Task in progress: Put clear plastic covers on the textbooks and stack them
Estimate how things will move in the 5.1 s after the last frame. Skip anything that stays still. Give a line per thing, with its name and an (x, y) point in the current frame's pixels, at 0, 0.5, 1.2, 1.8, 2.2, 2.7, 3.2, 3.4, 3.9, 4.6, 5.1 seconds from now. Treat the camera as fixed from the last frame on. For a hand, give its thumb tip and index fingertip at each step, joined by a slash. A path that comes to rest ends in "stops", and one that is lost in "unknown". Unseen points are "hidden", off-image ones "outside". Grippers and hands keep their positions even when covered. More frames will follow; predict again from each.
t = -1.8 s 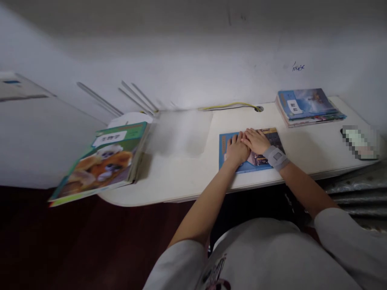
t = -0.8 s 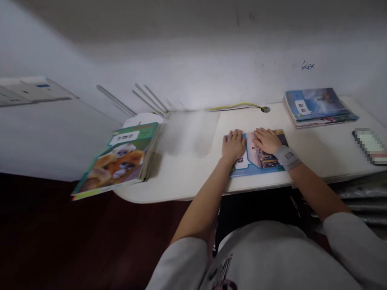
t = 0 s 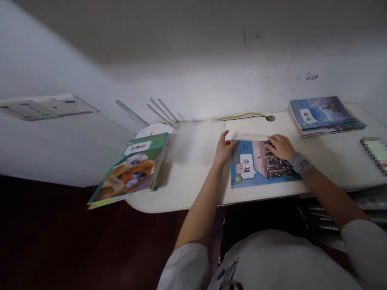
left hand: (237, 142)/(230, 132) (238, 143)/(238, 141) (235, 141)/(231, 147) (247, 141)/(242, 145) (255, 141)/(255, 142) (255, 142)/(255, 141) (257, 148)/(252, 140) (254, 146)/(250, 141) (247, 141)/(242, 143) (232, 147)/(233, 156) (241, 166)/(239, 161)
right hand: (267, 146)/(267, 140) (268, 144)/(268, 137) (287, 132)/(292, 139) (279, 138)/(279, 139) (267, 142)/(267, 144) (255, 156)/(257, 141) (263, 153)/(262, 140) (267, 151)/(267, 139) (266, 151)/(266, 140) (266, 151)/(266, 139) (269, 148)/(268, 137)

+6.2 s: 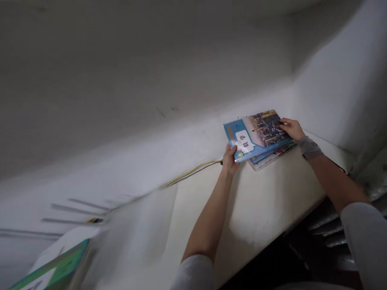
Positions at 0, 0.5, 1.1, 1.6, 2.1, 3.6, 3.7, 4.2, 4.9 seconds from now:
blue math textbook with city picture: (258, 135) (263, 142) (259, 148) stops
green biology textbook with monkeys: (51, 272) (51, 272) (51, 272) (51, 272) (51, 272) (51, 272) outside outside (183, 246)
clear plastic book cover: hidden hidden hidden (140, 231) (192, 199) (193, 241) stops
left hand: (239, 146)/(237, 142) (246, 154)/(245, 152) (220, 179)/(219, 173) (151, 241)/(158, 247) (161, 252)/(181, 222) (117, 283)/(107, 269) outside outside (159, 266)/(165, 239)
right hand: (278, 127)/(278, 122) (281, 133)/(278, 131) (248, 162)/(244, 157) (227, 206)/(224, 196) (211, 240)/(215, 212) (248, 236)/(239, 216) (249, 236)/(239, 216) (249, 236)/(244, 214) (244, 234)/(240, 216)

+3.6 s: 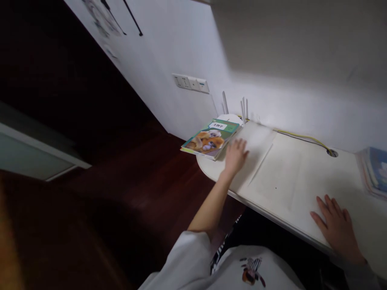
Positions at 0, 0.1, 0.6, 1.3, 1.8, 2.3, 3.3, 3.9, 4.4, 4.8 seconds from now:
green biology textbook with monkeys: (211, 138) (210, 136) (214, 125) (289, 174) (270, 172) (270, 171) (289, 173) (283, 170) (284, 174) (285, 178)
clear plastic book cover: (275, 173) (275, 173) (275, 173) (275, 173) (275, 173) (275, 173) hidden hidden (300, 183) (315, 191)
left hand: (246, 153)/(245, 143) (228, 146)/(222, 138) (211, 134)/(212, 133) (277, 168)/(278, 158) (253, 169)/(255, 167) (254, 168)/(253, 161) (300, 200)/(315, 194) (295, 221)/(308, 209) (299, 200)/(315, 195) (310, 210)/(322, 207)
right hand: (314, 216)/(316, 197) (314, 217)/(317, 197) (315, 217)/(318, 201) (313, 212)/(316, 198) (313, 212)/(316, 198) (313, 212)/(316, 198) (327, 207)/(312, 214) (291, 186)/(294, 199) (325, 208)/(332, 201) (338, 217)/(339, 202)

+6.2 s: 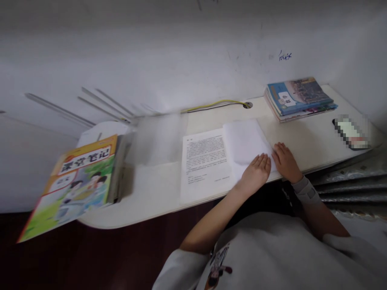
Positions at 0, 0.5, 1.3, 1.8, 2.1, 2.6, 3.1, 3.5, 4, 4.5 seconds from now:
green biology textbook with monkeys: (229, 160) (229, 159) (236, 159) (237, 156) (241, 155) (240, 154) (241, 154) (243, 154) (243, 154) (240, 153)
clear plastic book cover: (251, 149) hidden hidden hidden hidden (202, 160) (199, 158) (199, 156) (198, 156) (198, 163)
left hand: (266, 168)/(270, 160) (203, 162)/(194, 151) (188, 170)/(189, 161) (188, 171)/(189, 162) (189, 171)/(189, 163) (218, 165)/(206, 153) (207, 169)/(196, 157) (211, 169)/(201, 156) (209, 169)/(198, 156) (189, 161)/(194, 156)
right hand: (273, 155)/(272, 145) (259, 161)/(252, 150) (259, 160)/(256, 145) (257, 165)/(254, 145) (260, 162)/(256, 143) (258, 164)/(255, 144) (264, 162)/(260, 142) (254, 164)/(252, 145) (260, 164)/(258, 143) (246, 169)/(242, 160)

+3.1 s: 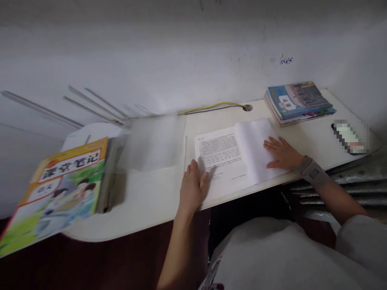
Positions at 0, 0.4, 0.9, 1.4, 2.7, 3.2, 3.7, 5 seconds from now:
green biology textbook with monkeys: (242, 159) (244, 159) (244, 159) (242, 158) (265, 150) (264, 151) (265, 153) (255, 156)
clear plastic book cover: (198, 163) (198, 161) (198, 161) (198, 169) (215, 161) (215, 162) (217, 164) (209, 163)
left hand: (207, 174)/(196, 161) (211, 175)/(200, 161) (209, 175)/(198, 161) (188, 167)/(193, 161) (244, 168)/(240, 157) (245, 168)/(240, 156) (249, 170)/(243, 157) (224, 176)/(215, 163)
right hand: (265, 167)/(261, 147) (256, 170)/(253, 149) (261, 170)/(259, 148) (248, 175)/(243, 165) unknown

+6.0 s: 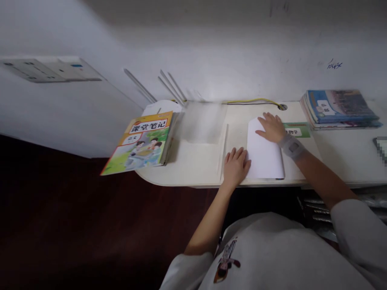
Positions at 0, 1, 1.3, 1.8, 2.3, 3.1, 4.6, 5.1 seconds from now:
green biology textbook with monkeys: (282, 151) (281, 151) (281, 152) (282, 153) (280, 152) (281, 151) (277, 153) (275, 153)
clear plastic book cover: (239, 147) (238, 150) (237, 150) (239, 152) (238, 153) (238, 153) (231, 152) (231, 152)
left hand: (248, 161)/(247, 152) (248, 153)/(246, 142) (249, 138)/(246, 134) (240, 133)/(243, 135) (245, 147)/(246, 140) (242, 170)/(246, 153) (265, 172)/(269, 160) (258, 172)/(261, 160)
right hand: (256, 133)/(258, 123) (251, 139)/(252, 130) (252, 137)/(250, 129) (253, 140)/(250, 132) (252, 138)/(250, 129) (260, 181)/(252, 175) (263, 138)/(263, 124) (260, 139)/(264, 125)

